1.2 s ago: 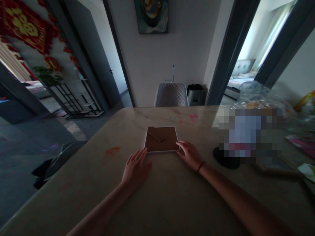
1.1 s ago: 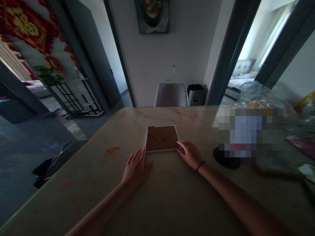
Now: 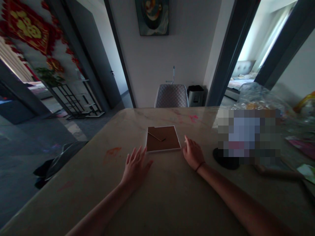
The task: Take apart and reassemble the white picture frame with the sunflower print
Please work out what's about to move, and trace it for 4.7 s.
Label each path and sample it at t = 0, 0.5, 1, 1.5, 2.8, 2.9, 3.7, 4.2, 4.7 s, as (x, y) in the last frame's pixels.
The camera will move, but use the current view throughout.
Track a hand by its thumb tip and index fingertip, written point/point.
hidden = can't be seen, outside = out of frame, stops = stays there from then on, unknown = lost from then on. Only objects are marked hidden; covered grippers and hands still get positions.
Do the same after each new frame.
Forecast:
white picture frame: (162, 139) (164, 146) (168, 149) (158, 144) (161, 145) (161, 144) (162, 137) stops
brown backing board with stand: (162, 138) (164, 145) (168, 149) (158, 142) hidden hidden hidden hidden hidden
left hand: (150, 161)/(146, 147) (153, 163)/(151, 161) (154, 166)/(151, 166) (137, 153)/(136, 151) (146, 159)/(143, 152) (143, 159)/(142, 157) (129, 150)/(133, 170) (135, 151)/(142, 166) (151, 161)/(147, 150)
right hand: (186, 147)/(184, 134) (179, 147)/(180, 152) (179, 147)/(180, 150) (182, 147)/(175, 141) (179, 145)/(179, 139) (175, 151)/(175, 142) (189, 135)/(187, 151) (186, 138)/(187, 155) (176, 145)/(179, 139)

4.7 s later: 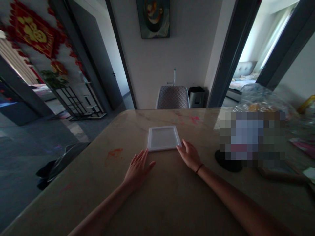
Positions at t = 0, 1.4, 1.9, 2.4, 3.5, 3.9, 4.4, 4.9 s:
white picture frame: (163, 138) (160, 143) (160, 144) (158, 145) (154, 147) (150, 150) (155, 152) (170, 155)
brown backing board with stand: hidden hidden hidden hidden (156, 150) (150, 150) (155, 151) (170, 155)
left hand: (153, 163)/(149, 151) (146, 158)/(139, 146) (152, 166)/(142, 144) (144, 163)/(155, 152) (148, 164)/(143, 175) (146, 157)/(145, 152) (160, 172)/(158, 179) (151, 160)/(156, 157)
right hand: (177, 147)/(180, 140) (179, 153)/(181, 147) (179, 154)/(179, 149) (176, 162)/(171, 155) (173, 154)/(172, 142) (172, 153)/(174, 149) (175, 150)/(174, 143) (184, 143)/(182, 139)

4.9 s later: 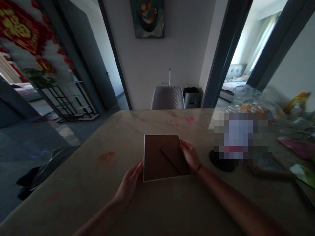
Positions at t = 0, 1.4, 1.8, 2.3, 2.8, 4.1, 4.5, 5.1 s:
white picture frame: (165, 157) (167, 162) (167, 159) (165, 157) (166, 156) (157, 147) stops
brown backing board with stand: (165, 157) (166, 162) (166, 159) (165, 157) (165, 156) (157, 147) stops
left hand: (145, 164)/(150, 161) (150, 176)/(157, 163) (151, 178)/(156, 162) (150, 175)/(155, 160) (152, 180)/(156, 159) (140, 161)/(141, 152) stops
right hand: (179, 145)/(177, 140) (168, 156)/(166, 154) (169, 154)/(164, 146) (168, 154)/(171, 151) (170, 153)/(170, 152) (178, 153)/(176, 149) unknown

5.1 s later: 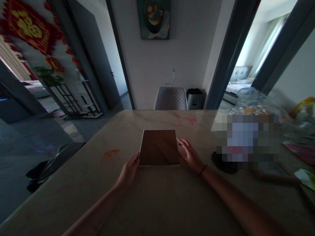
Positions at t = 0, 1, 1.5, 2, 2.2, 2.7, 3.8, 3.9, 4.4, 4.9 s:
white picture frame: (159, 147) (169, 154) (164, 151) (159, 151) stops
brown backing board with stand: (159, 147) (170, 152) (163, 149) (158, 149) (158, 149) (158, 150) (158, 148) (159, 148) (158, 147) (150, 142)
left hand: (142, 158)/(143, 151) (146, 161)/(144, 152) (152, 168)/(145, 151) (149, 164)/(140, 151) (146, 164)/(140, 151) (144, 166)/(140, 150) (145, 165)/(139, 151) (146, 165)/(139, 151) (143, 162)/(148, 152) (136, 159)/(137, 156)
right hand: (179, 151)/(178, 139) (191, 144)/(187, 143) (184, 151)/(179, 143) (175, 164)/(172, 148) (175, 164)/(171, 150) (170, 171)/(169, 149) (180, 150)/(173, 147) (179, 149)/(174, 148) (179, 154)/(172, 146) (177, 151)/(173, 147)

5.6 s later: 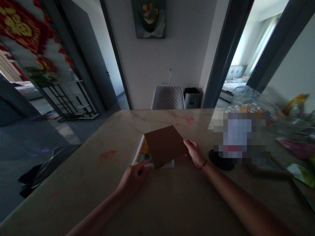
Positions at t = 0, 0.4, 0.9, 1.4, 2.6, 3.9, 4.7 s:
brown backing board with stand: (166, 145) (182, 130) (192, 132) (192, 132) (187, 132) stops
sunflower print: (147, 153) (147, 153) (147, 153) (147, 153) (155, 150) (150, 151) (152, 153)
left hand: (150, 167)/(149, 165) (145, 166)/(148, 158) (146, 167)/(150, 161) (147, 167)/(150, 161) (149, 169)/(152, 167) (152, 170)/(151, 157) (139, 162)/(139, 156)
right hand: (184, 140)/(182, 142) (198, 135)/(196, 140) (201, 136)/(201, 139) (194, 137)/(199, 136) (171, 158)/(169, 157) (169, 160)/(167, 148) (174, 151)/(172, 150)

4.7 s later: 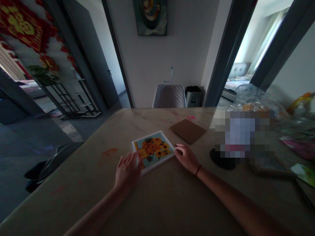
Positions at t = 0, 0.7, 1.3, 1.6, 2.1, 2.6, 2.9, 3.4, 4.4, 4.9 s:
white picture frame: (154, 151) (159, 151) (157, 166) (152, 156) (152, 154) (156, 155) (154, 155) (157, 161) (159, 159) (159, 157)
sunflower print: (154, 151) (159, 151) (156, 166) (152, 156) (152, 155) (156, 155) (154, 155) (157, 161) (154, 157) (155, 153)
left hand: (141, 159)/(140, 154) (142, 160)/(144, 159) (137, 157)/(140, 151) (131, 157)/(133, 149) (133, 155)/(133, 149) (138, 157)/(136, 149) (137, 156)/(135, 149) (139, 156)/(137, 150) (156, 180)/(158, 157) (141, 162)/(144, 150)
right hand: (175, 150)/(173, 148) (182, 143)/(180, 140) (178, 144)/(175, 144) (173, 149)/(171, 143) (171, 156)/(168, 145) (172, 155)/(172, 144) (171, 155)/(170, 146) (173, 155)/(168, 150) (169, 155)/(169, 149) (170, 148)/(168, 149)

